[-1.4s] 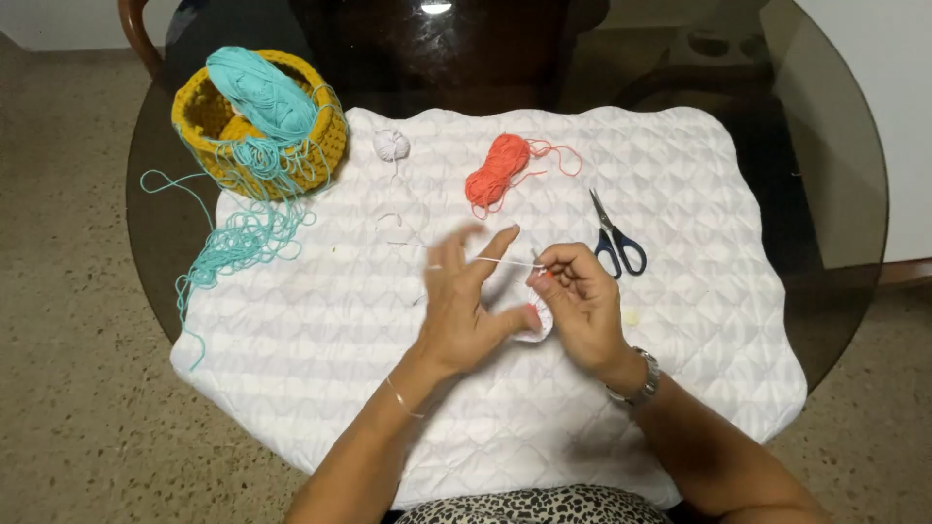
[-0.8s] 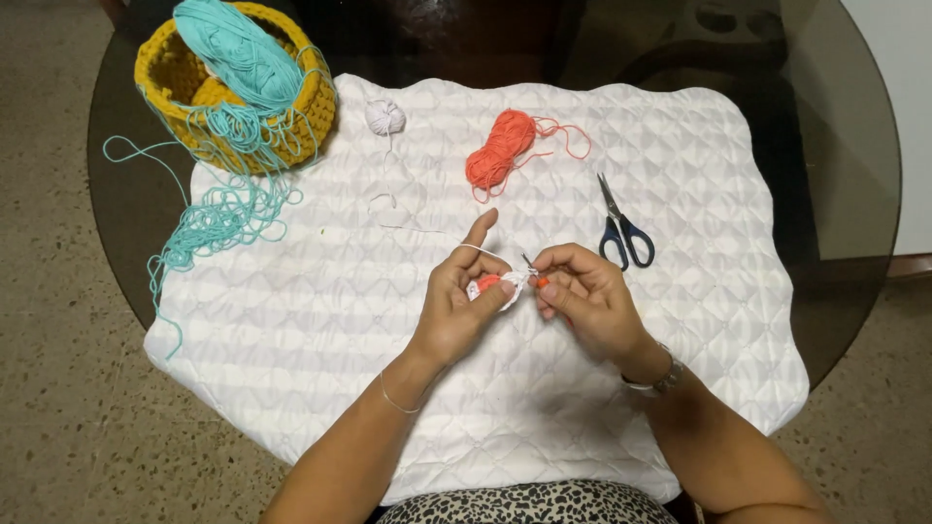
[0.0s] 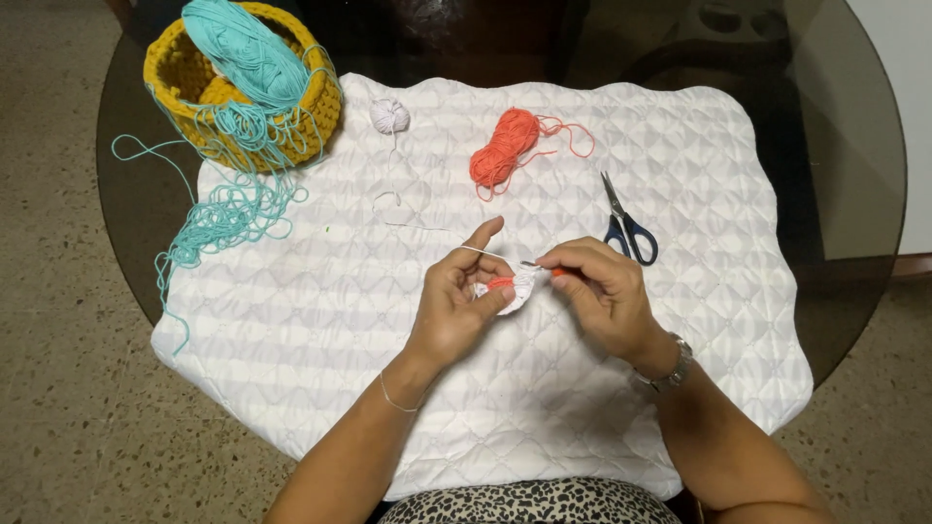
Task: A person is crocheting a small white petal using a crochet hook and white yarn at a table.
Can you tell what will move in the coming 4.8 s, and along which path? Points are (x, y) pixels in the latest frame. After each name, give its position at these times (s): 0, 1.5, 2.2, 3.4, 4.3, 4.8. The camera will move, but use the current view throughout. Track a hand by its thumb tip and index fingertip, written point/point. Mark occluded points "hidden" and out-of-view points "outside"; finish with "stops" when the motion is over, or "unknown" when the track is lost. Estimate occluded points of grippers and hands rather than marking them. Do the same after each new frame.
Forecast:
orange-handled crochet hook: (571, 274) (576, 279) (560, 284) (545, 294) (560, 280) (565, 291)
left hand: (518, 293)/(500, 223) (499, 277)/(498, 242) (521, 287)/(522, 236) (507, 284)/(509, 235) (507, 279)/(500, 228) (514, 289)/(522, 245)
right hand: (548, 273)/(537, 261) (552, 280)/(511, 268) (534, 280)/(501, 272) (529, 295)/(514, 270) (540, 275)/(525, 269) (539, 294)/(529, 292)

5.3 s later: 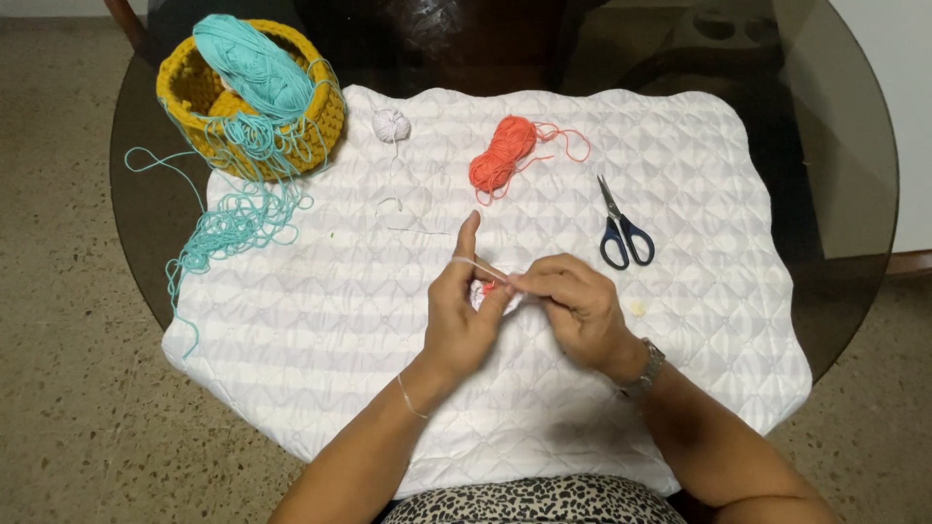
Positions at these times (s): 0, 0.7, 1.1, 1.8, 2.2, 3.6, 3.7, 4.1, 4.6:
orange-handled crochet hook: (553, 288) (573, 264) (580, 265) (527, 291) (563, 268) (563, 260) (562, 264) (537, 288) (542, 276)
left hand: (516, 291)/(504, 239) (503, 281)/(499, 238) (499, 280)/(498, 233) (504, 278)/(494, 263) (491, 272)/(481, 228) (496, 275)/(489, 230) (495, 276)/(494, 233) (510, 288)/(501, 236) (505, 280)/(483, 228)
right hand: (533, 284)/(511, 274) (563, 267)/(514, 272) (560, 271)/(513, 277) (515, 290)/(508, 277) (549, 268)/(502, 270) (555, 262)/(522, 268) (553, 262)/(520, 271) (521, 290)/(514, 266) (528, 269)/(515, 261)

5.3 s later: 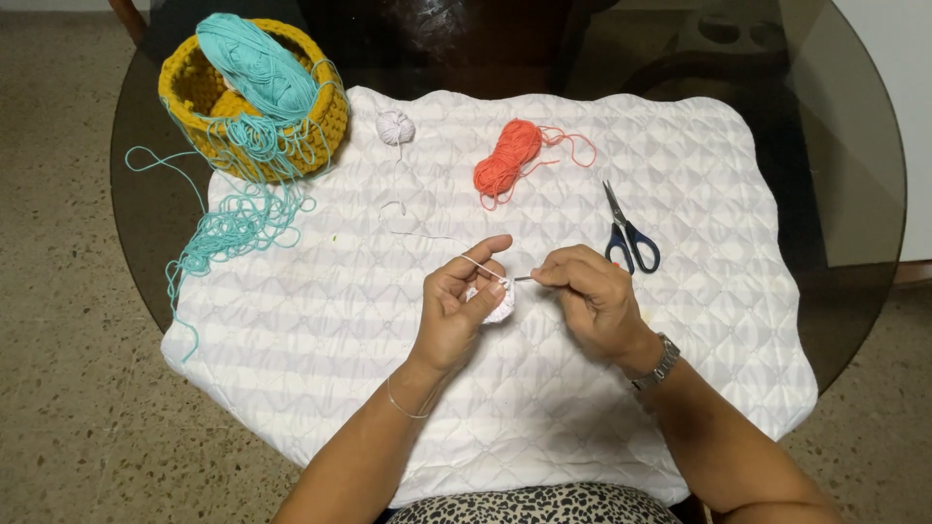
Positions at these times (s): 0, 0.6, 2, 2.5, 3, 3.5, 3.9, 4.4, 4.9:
orange-handled crochet hook: (568, 274) (546, 289) (587, 268) (557, 279) (551, 288) (550, 282) (575, 265) (546, 288) (537, 298)
left hand: (504, 284)/(501, 239) (515, 287)/(521, 240) (502, 276)/(486, 220) (506, 278)/(505, 250) (509, 282)/(505, 239) (511, 282)/(490, 225) (503, 276)/(491, 231) (508, 281)/(502, 237) (517, 287)/(496, 229)
right hand: (552, 274)/(534, 284) (524, 284)/(515, 274) (553, 274)/(511, 275) (549, 274)/(514, 267) (533, 281)/(510, 268) (522, 282)/(517, 266) (565, 266)/(528, 265) (531, 285)/(518, 272) (521, 290)/(518, 271)

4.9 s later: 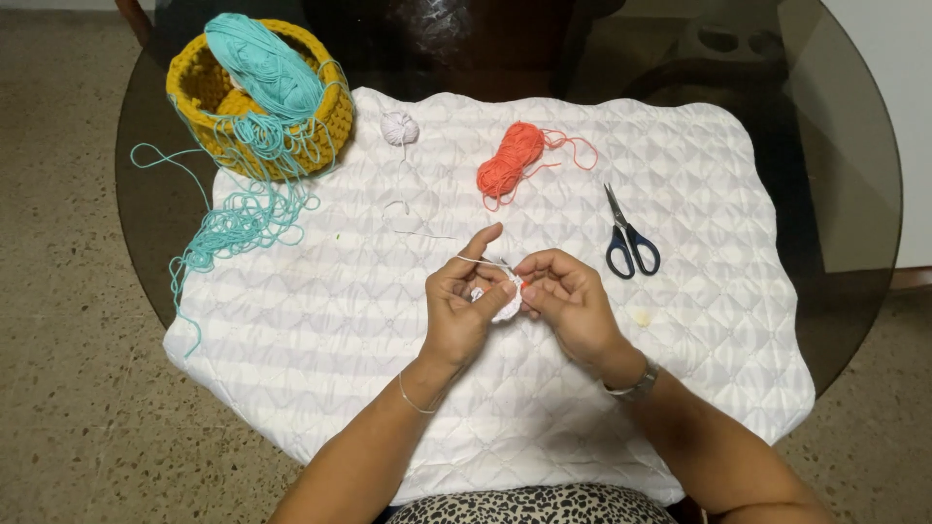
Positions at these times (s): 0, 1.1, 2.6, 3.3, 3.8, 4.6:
orange-handled crochet hook: (536, 297) (565, 278) (551, 253) (593, 240) (542, 273) (561, 261)
white and coral crochet flower: (497, 298) (490, 294) (504, 265) (501, 267) (511, 271) (502, 275)
left hand: (516, 287)/(496, 229) (503, 275)/(491, 230) (516, 258)/(500, 205) (513, 257)/(512, 209) (523, 264)/(494, 201) (522, 267)/(514, 219)
right hand: (520, 289)/(517, 271) (538, 276)/(523, 277) (538, 247)/(517, 235) (563, 249)/(527, 256) (531, 272)/(528, 257) (544, 257)/(507, 252)

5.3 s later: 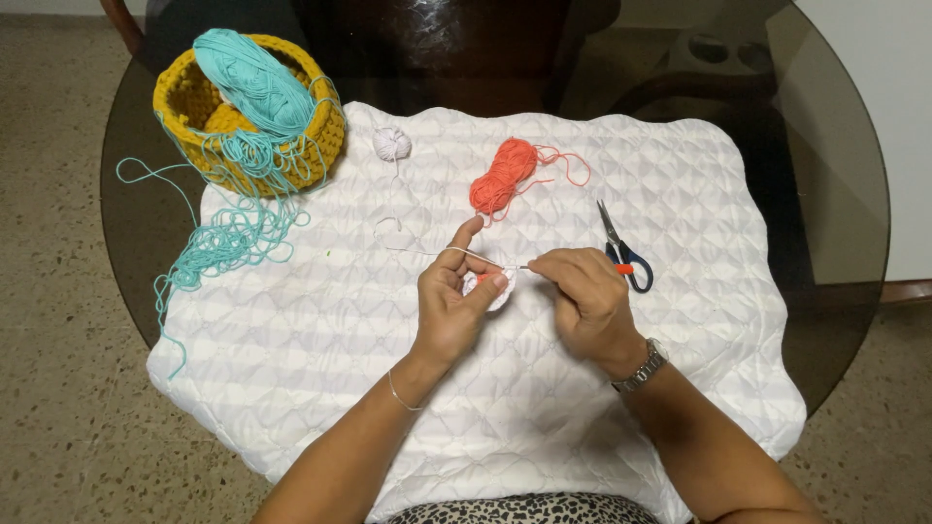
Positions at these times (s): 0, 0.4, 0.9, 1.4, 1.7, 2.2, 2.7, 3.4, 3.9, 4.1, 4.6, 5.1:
orange-handled crochet hook: (574, 268) (575, 266) (573, 267) (547, 289) (547, 293) (549, 288) (567, 274) (564, 292) (558, 290) (552, 299) (571, 280) (575, 292)
white and coral crochet flower: (488, 288) (486, 290) (488, 290) (500, 298) (502, 303) (496, 298) (491, 299) (504, 309) (507, 309) (511, 316) (504, 308) (500, 330)
left hand: (504, 278)/(499, 261) (500, 277)/(489, 226) (502, 276)/(499, 233) (511, 283)/(501, 234) (514, 289)/(508, 237) (507, 280)/(477, 222) (501, 279)/(488, 230) (512, 286)/(501, 238) (517, 287)/(502, 237) (525, 297)/(510, 237) (506, 284)/(475, 228) (512, 316)/(539, 280)
right hand: (567, 272)/(526, 266) (567, 270)/(528, 275) (562, 269)/(529, 274) (534, 285)/(520, 274) (521, 283)/(504, 277) (527, 278)/(518, 273) (542, 274)/(525, 280) (537, 283)/(526, 284) (534, 284)/(525, 274) (527, 286)/(507, 282) (556, 275)/(531, 272) (552, 300)/(544, 306)

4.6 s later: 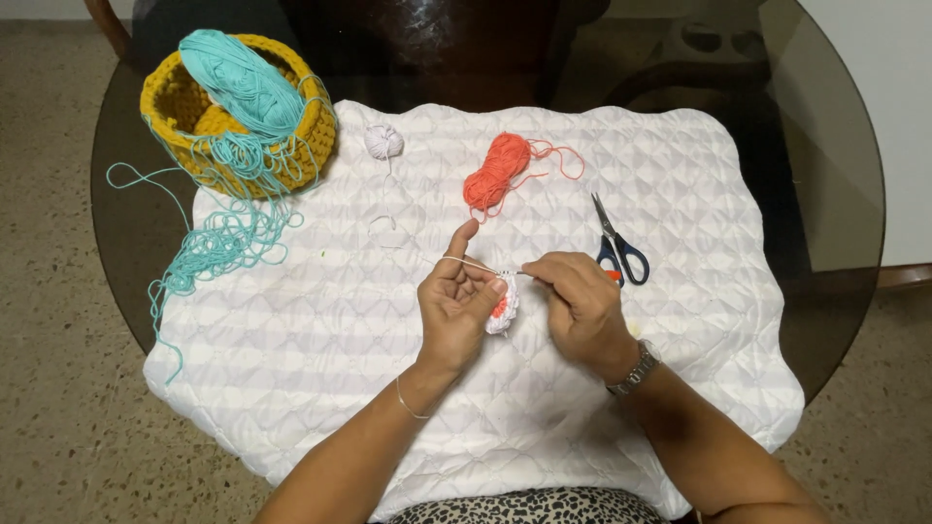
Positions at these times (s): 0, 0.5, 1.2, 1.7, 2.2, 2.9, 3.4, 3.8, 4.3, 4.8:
orange-handled crochet hook: (565, 274) (569, 286) (562, 287) (560, 276) (547, 311) (546, 292) (570, 277) (550, 296) (565, 276) (548, 296)
white and coral crochet flower: (499, 304) (496, 327) (491, 317) (484, 319) (496, 317) (495, 306) (490, 312) (494, 320) (486, 321) (498, 322)
left hand: (501, 279)/(468, 225) (508, 312)/(533, 275) (505, 298)/(518, 250) (503, 302)/(519, 260) (518, 301)/(533, 255) (506, 289)/(445, 217) (507, 294)/(461, 215) (519, 309)/(515, 234) (504, 298)/(497, 229) (510, 304)/(520, 249)
right hand: (550, 270)/(525, 267) (547, 294)/(540, 301) (536, 291)/(527, 289) (541, 283)/(528, 291) (533, 297)/(527, 283) (521, 287)/(510, 272) (561, 280)/(528, 278) (520, 300)/(511, 294) (539, 279)/(530, 282) (518, 297)/(509, 292)

